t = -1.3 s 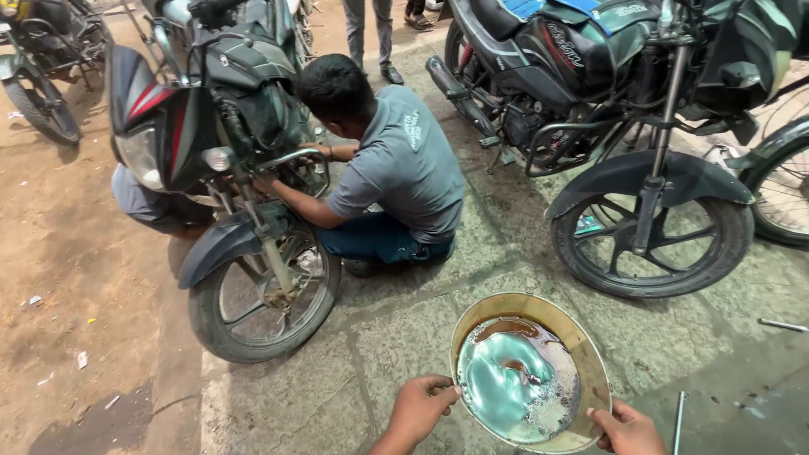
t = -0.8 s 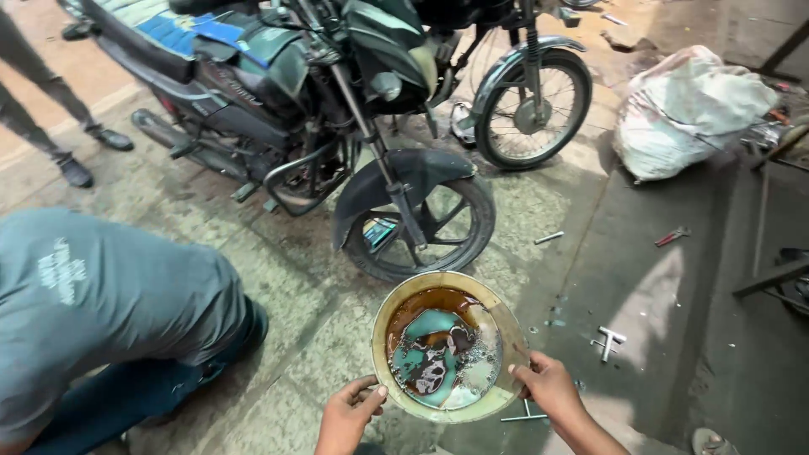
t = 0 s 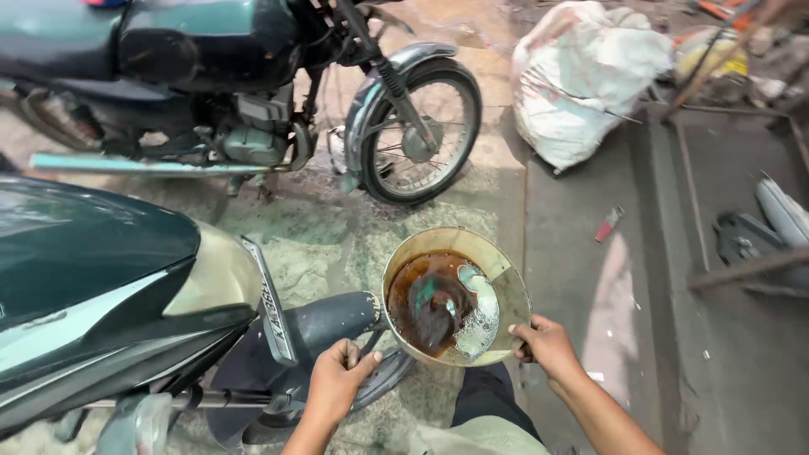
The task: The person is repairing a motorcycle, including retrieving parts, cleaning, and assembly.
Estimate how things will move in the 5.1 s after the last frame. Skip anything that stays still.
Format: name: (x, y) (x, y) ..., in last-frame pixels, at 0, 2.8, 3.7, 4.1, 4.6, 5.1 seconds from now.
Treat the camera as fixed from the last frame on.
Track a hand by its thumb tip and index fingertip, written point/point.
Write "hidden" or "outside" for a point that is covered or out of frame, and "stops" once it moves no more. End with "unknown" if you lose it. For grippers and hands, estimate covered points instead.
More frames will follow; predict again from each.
round metal oil pan: (456, 297) (186, 269) hidden hidden hidden hidden
right hand: (513, 331)/(510, 330) (308, 228)/(307, 230) outside outside outside outside

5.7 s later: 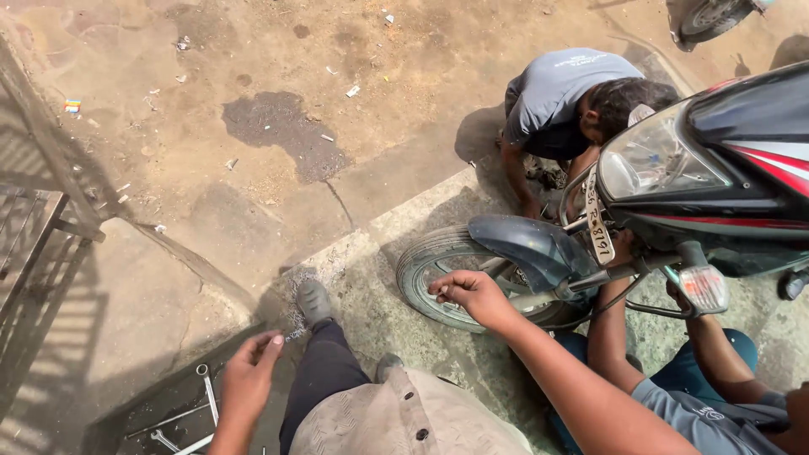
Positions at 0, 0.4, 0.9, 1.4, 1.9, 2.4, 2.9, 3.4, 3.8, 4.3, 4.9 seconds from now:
long silver ring spanner: hidden hidden hidden hidden hidden hidden hidden hidden hidden (546, 151) (263, 95)
left hand: (275, 341)/(276, 336) (232, 170)/(229, 174) (221, 114)/(220, 122) (182, 138)/(163, 144) (309, 119)/(278, 124) (311, 140)/(285, 151) (341, 184)/(320, 195) (330, 172)/(308, 183) (319, 185)/(298, 192) (334, 159)/(317, 166) (203, 73)/(210, 68)
right hand: (443, 291)/(433, 291) (405, 177)/(400, 191) (421, 148)/(425, 159) (624, 120)/(623, 139) (545, 95)/(543, 110) (629, 87)/(618, 108) (603, 104)/(600, 126) (589, 138)/(601, 149) (592, 151)/(602, 166) (521, 136)/(521, 134) (333, 85)/(308, 97)

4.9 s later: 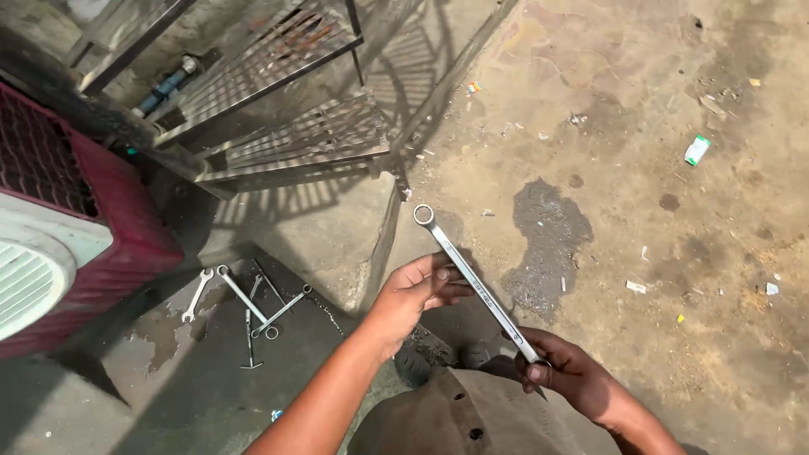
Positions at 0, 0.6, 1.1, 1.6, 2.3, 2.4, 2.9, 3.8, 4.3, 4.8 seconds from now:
long silver ring spanner: (483, 296) (198, 374) outside outside outside outside outside hidden hidden hidden
left hand: (444, 271)/(461, 263) (146, 418)/(128, 397) outside outside unknown
right hand: (528, 370)/(508, 338) (177, 344)/(199, 373) outside outside outside outside outside unknown

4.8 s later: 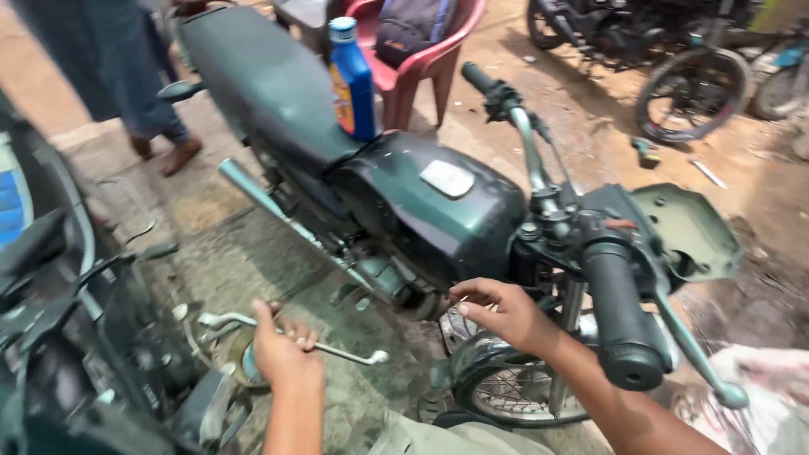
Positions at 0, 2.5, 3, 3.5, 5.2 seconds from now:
long silver ring spanner: (296, 339) (163, 215) (210, 300) (247, 241) outside
blue engine oil bottle: (353, 83) (353, 83) (353, 83) (353, 83) outside
right hand: (463, 309)/(454, 293) (205, 244)/(211, 275) (243, 311)/(255, 343) (275, 262)/(284, 264) outside

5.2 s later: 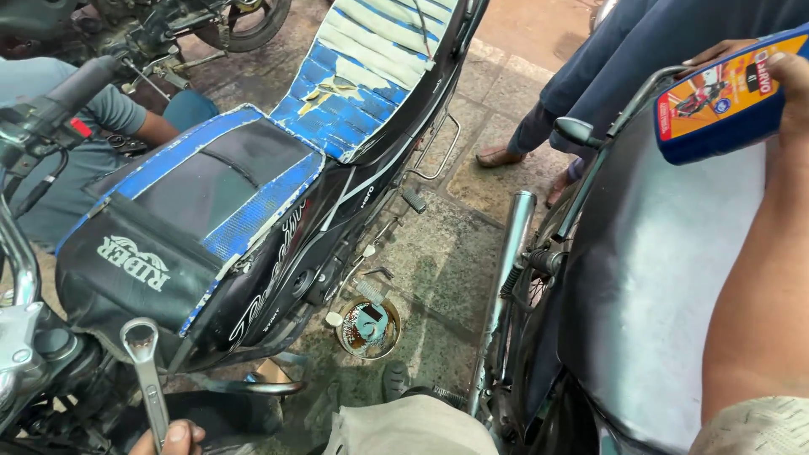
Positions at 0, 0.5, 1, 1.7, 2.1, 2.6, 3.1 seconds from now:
long silver ring spanner: (155, 407) (218, 387) (391, 197) (638, 143) (697, 208) (658, 233) (561, 164)
blue engine oil bottle: (731, 99) hidden hidden outside stops
left hand: (184, 421)/(192, 433) (236, 392)/(233, 399) (404, 203)/(403, 222) (618, 121)/(609, 138) (619, 83)/(615, 98) (699, 71)/(693, 81) (759, 114)/(746, 125)

